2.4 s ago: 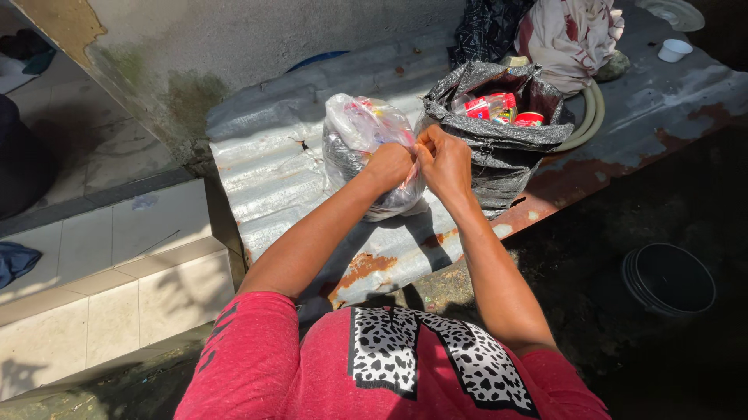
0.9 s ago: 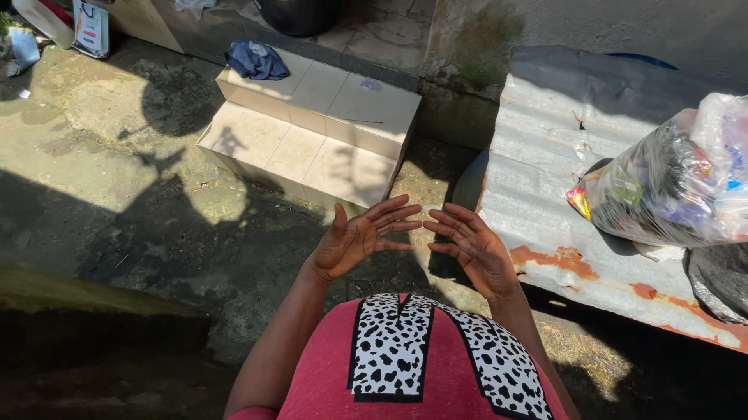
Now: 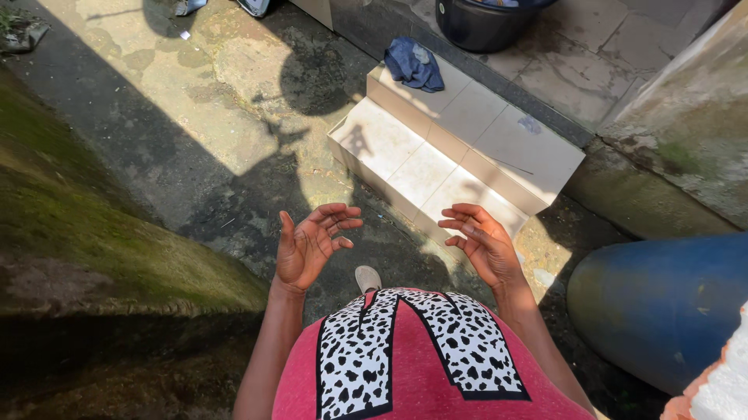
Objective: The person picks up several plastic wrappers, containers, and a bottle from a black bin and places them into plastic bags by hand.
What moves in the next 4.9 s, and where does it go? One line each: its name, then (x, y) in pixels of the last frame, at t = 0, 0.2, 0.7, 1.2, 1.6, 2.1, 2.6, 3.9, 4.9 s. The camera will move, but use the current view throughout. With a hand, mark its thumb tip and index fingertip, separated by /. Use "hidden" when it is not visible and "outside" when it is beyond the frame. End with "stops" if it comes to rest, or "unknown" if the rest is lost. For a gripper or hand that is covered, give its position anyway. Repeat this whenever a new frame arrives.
left hand: (278, 213)/(343, 206) (278, 159)/(338, 160) (189, 20)/(249, 34) outside outside outside outside outside outside
right hand: (468, 224)/(456, 207) (454, 174)/(443, 162) (348, 43)/(347, 38) outside outside outside outside outside outside

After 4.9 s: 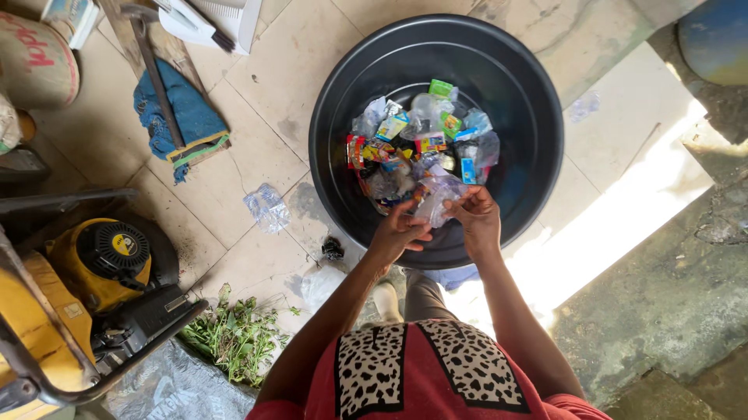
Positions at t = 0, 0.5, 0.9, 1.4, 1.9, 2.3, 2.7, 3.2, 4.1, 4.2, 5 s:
clear plastic wrapper: (432, 201) (464, 234) (540, 273) outside outside outside outside outside outside outside outside
purple-printed plastic wrapper: (445, 194) (473, 216) (533, 239) (623, 357) outside outside outside outside outside outside outside
left hand: (423, 227)/(413, 204) (461, 247)/(460, 225) (527, 295)/(532, 281) outside outside outside outside outside outside outside outside
right hand: (447, 204)/(461, 196) (477, 242)/(491, 240) (546, 303)/(557, 306) outside outside outside outside outside outside outside outside

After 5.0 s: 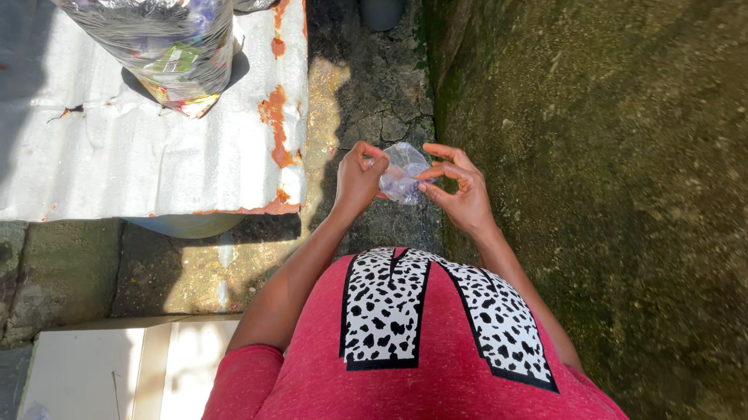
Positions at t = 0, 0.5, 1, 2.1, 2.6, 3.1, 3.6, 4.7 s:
clear plastic bag of wrappers: (164, 47) (164, 47) (164, 47) (172, 26) (179, 39) (179, 39) (179, 39) hidden
clear plastic wrapper: (401, 167) (371, 88) (326, 45) hidden hidden hidden hidden hidden
purple-printed plastic wrapper: (416, 181) (389, 105) (338, 76) hidden (162, 5) (162, 5) (162, 5) hidden
left hand: (386, 160)/(382, 160) (347, 68)/(363, 82) (322, 49)/(313, 50) outside (164, 29)/(142, 31) (298, 182)/(286, 147) (373, 340)/(341, 286) outside
right hand: (420, 192)/(420, 179) (391, 81)/(392, 67) (349, 33)/(335, 11) outside outside (314, 86)/(287, 100) (340, 209)/(315, 226) outside

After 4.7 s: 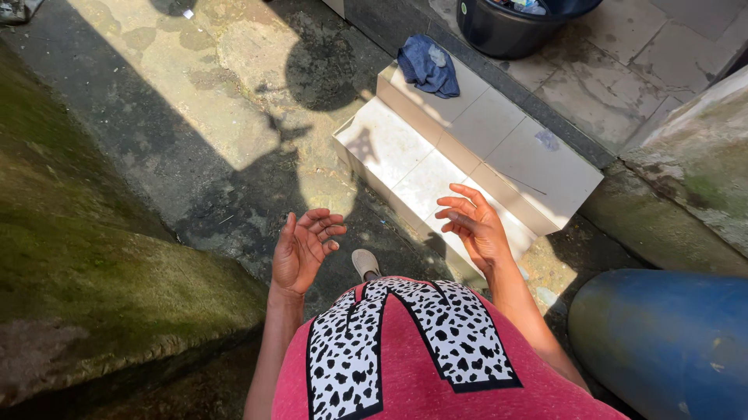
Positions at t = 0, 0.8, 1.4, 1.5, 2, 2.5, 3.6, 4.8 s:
left hand: (289, 216)/(326, 214) outside/(271, 12) outside outside outside outside outside outside
right hand: (452, 214)/(452, 188) (349, 26)/(358, 18) outside outside outside outside outside outside

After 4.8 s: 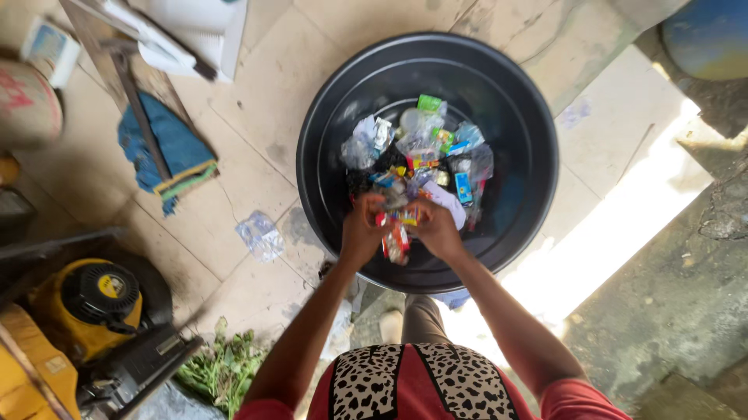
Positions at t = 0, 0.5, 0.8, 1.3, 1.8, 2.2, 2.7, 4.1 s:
red and yellow snack wrappers: (395, 229) (470, 264) (545, 329) outside outside outside outside outside
left hand: (396, 223)/(382, 201) (466, 254)/(469, 236) (553, 326)/(561, 312) outside outside outside outside outside
right hand: (404, 225)/(404, 208) (472, 299)/(510, 260) outside/(619, 418) outside outside outside outside outside

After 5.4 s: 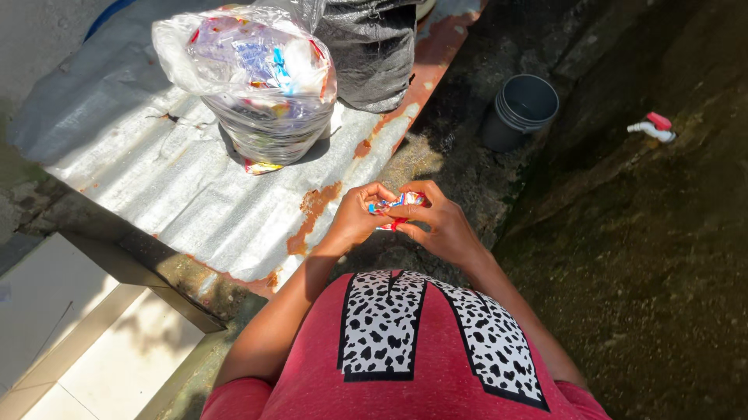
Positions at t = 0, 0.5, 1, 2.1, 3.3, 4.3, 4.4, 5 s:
clear plastic bag of wrappers: (259, 84) (259, 84) (267, 97) (271, 85) (257, 89) hidden hidden hidden
red and yellow snack wrappers: (395, 209) (352, 95) outside (231, 39) (213, 48) hidden hidden hidden
left hand: (399, 218)/(396, 205) (348, 116)/(327, 76) (198, 29)/(154, 38) (186, 11)/(175, 13) (214, 384)/(235, 310) outside outside outside
right hand: (399, 234)/(390, 212) (366, 114)/(359, 89) (251, 21)/outside (243, 67)/(234, 71) (304, 259)/(289, 259) outside outside outside

